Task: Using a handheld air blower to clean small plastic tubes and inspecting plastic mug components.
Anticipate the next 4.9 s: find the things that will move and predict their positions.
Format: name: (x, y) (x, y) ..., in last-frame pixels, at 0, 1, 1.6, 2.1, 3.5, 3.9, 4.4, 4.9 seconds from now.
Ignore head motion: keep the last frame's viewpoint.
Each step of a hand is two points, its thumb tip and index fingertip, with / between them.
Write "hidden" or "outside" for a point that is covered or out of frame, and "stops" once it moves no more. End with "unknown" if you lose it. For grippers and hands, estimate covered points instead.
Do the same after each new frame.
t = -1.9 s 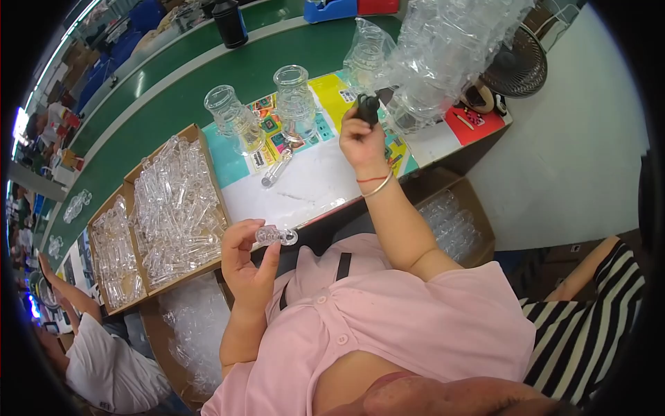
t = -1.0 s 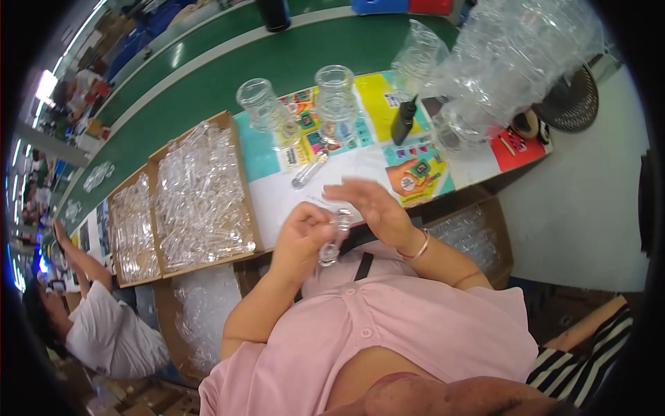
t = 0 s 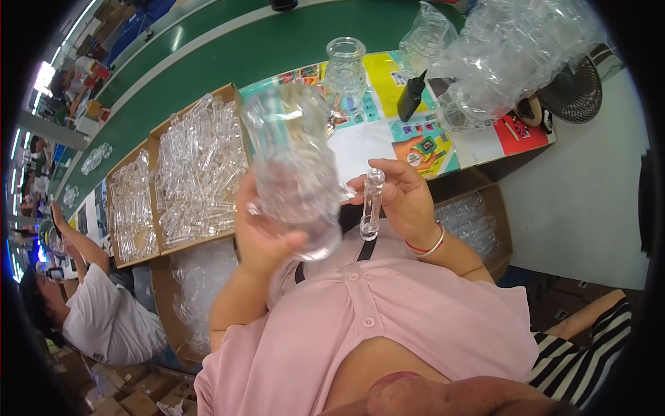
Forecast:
clear plastic mug body: (296, 172) (390, 296) (296, 195) (292, 196) (309, 227) (328, 235) (373, 301) (282, 204)
small clear plastic tube: (372, 204) hidden (356, 216) (264, 213) (285, 264) (292, 263) (281, 253) (269, 243)
small clear plastic tube: (313, 145) (313, 145) hidden hidden (370, 236) (386, 250) (369, 228) (351, 205)
left hand: (298, 231)/(259, 159) (360, 309)/(378, 256) (302, 224)/(314, 181) (295, 270)/(250, 205) (316, 271)/(305, 217) (321, 275)/(318, 217) (360, 305)/(362, 258) (282, 239)/(276, 187)
right hand: (392, 188)/(370, 161) (438, 239)/(362, 222) (345, 116)/(305, 136) (322, 251)/(315, 187) (372, 255)/(362, 216) (412, 233)/(352, 181) (389, 246)/(347, 256) (365, 185)/(342, 162)

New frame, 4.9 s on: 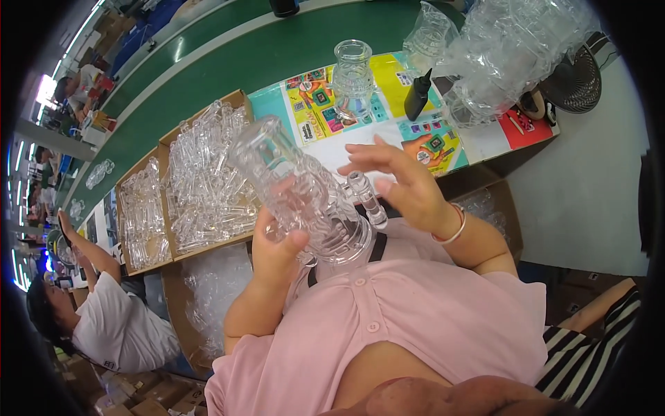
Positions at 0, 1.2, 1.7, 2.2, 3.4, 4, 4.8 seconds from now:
black nozzle bottle: (418, 96) (418, 96) (418, 96) (418, 96) (418, 96) (418, 96) (417, 196)
clear plastic mug body: (303, 196) (228, 91) (202, 70) (202, 62) (183, 100) stops
small clear plastic tube: (287, 239) (237, 151) (195, 89) hidden hidden hidden hidden
small clear plastic tube: (367, 200) (307, 128) (231, 84) hidden hidden hidden hidden
small clear plastic tube: hidden hidden hidden hidden hidden (127, 233) (281, 177)
left hand: (301, 234)/(292, 185) (254, 132)/(245, 110) (198, 75)/(200, 78) (198, 85)/(197, 84) (168, 195)/(157, 188) (131, 232)/(127, 228) (277, 192)/(244, 169)
right hand: (381, 179)/(357, 158) (391, 151)/(384, 131) (383, 177)/(381, 163) (387, 178)/(383, 167) (395, 169)/(397, 163) (411, 117)/(434, 87) (435, 213)/(402, 182)

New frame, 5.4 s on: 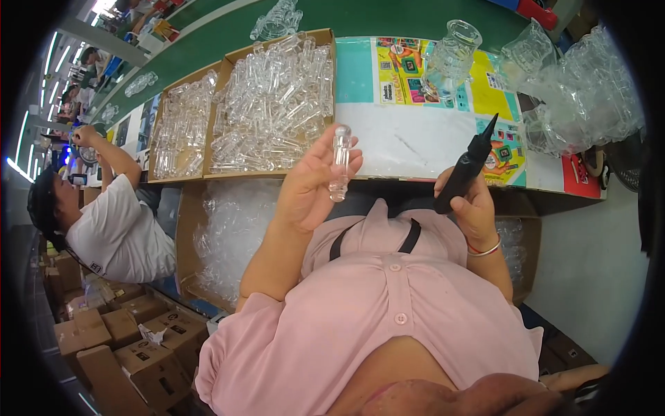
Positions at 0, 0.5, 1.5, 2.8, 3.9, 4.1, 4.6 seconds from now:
black nozzle bottle: (464, 172) (496, 137) (501, 167) (473, 185) (469, 238) (464, 238) (462, 237)
small clear plastic tube: (340, 163) (360, 118) (413, 154) (392, 155) (382, 176) (378, 178) (383, 180)
left hand: (338, 161)/(343, 128) (350, 131)/(347, 103) (399, 181)/(393, 146) (377, 189)/(375, 160) (387, 202)/(374, 160) (384, 202)/(371, 162) (381, 198)/(363, 161)
right hand: (458, 202)/(454, 169) (502, 166)/(519, 125) (537, 182)/(517, 127) (494, 202)/(505, 146) (450, 278)/(496, 246) (441, 278)/(493, 255) (441, 271)/(487, 244)

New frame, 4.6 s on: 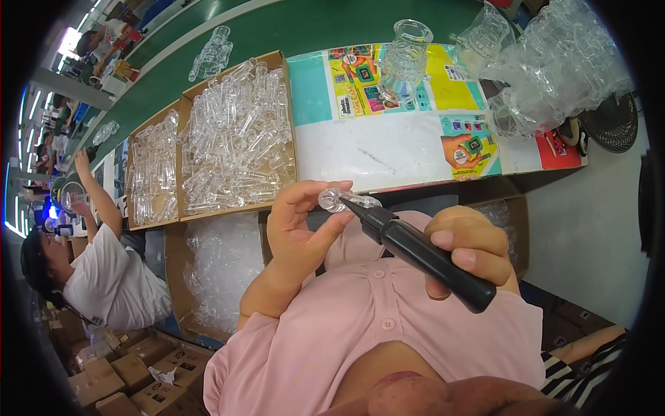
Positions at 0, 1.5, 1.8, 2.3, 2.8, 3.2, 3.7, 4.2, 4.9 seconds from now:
black nozzle bottle: (428, 257) (477, 156) (475, 153) (470, 166) (465, 166) (465, 242) (451, 257) (454, 215) (444, 289)
small clear plastic tube: (347, 201) (342, 94) stops
small clear plastic tube: hidden hidden hidden (177, 119) (349, 185) (367, 187) (359, 186) (357, 190) (347, 207)
left hand: (349, 218)/(324, 185) (321, 129)/(320, 106) (186, 162)/(177, 156) (179, 134)/(170, 124) (334, 217)/(312, 190) (356, 230)/(332, 208) (352, 230)/(326, 212) (349, 229)/(327, 217) (342, 223)/(328, 202)
right hand: (416, 287)/(457, 257) (484, 140)/(464, 137) (480, 139)/(460, 137) (481, 150)/(458, 146) (519, 155)/(470, 131) (470, 265)/(493, 192) (442, 271)/(476, 218) (469, 231)/(467, 172) (417, 296)/(465, 274)

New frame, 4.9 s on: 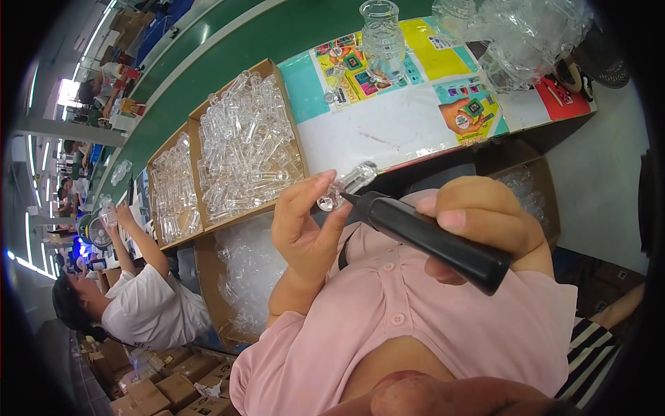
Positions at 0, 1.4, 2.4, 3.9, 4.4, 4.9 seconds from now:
black nozzle bottle: (431, 239) (436, 214) (451, 53) (460, 58) stops
clear plastic mug body: (382, 40) (382, 40) (382, 40) (390, 77) (368, 158) (361, 180)
small clear plastic tube: (347, 186) (348, 192) (356, 166) (484, 142) (440, 185) (428, 209)
left hand: (346, 203)/(326, 184) (351, 209)/(316, 188) (353, 172)/(335, 150) (410, 111)/(376, 77) (391, 236)/(342, 144) (388, 253)/(332, 165)
right hand: (417, 258)/(453, 220) (437, 239)/(459, 186) (456, 61)/(443, 56) (507, 115)/(481, 98) (456, 178)/(437, 144) (440, 216)/(432, 168)

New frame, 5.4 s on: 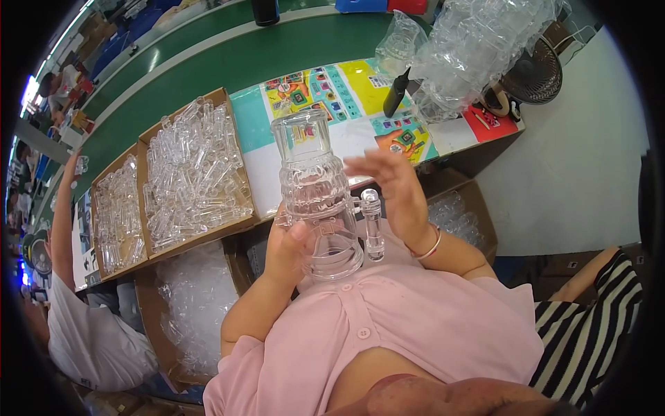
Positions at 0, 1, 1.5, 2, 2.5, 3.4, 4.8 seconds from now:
clear plastic mug body: (317, 196) (296, 163) (324, 193) (254, 221) (243, 215) (313, 213) (339, 205)
small clear plastic tube: (281, 121) (281, 121) (281, 121) (281, 121) (311, 132) (366, 229) hidden
small clear plastic tube: (372, 225) (348, 180) (292, 230) (239, 253) (234, 256) (289, 265) hidden
left hand: (301, 229)/(311, 186) (293, 178)/(312, 163) (322, 252)/(270, 194) (242, 245)/(242, 203) (246, 249)/(231, 207) (309, 239)/(289, 190) (321, 215)/(338, 195)
right hand: (401, 185)/(366, 154) (353, 127)/(321, 143) (344, 234)/(320, 194) (309, 127)/(294, 106) (318, 136)/(313, 127) (369, 239)/(354, 200) (343, 188)/(315, 200)

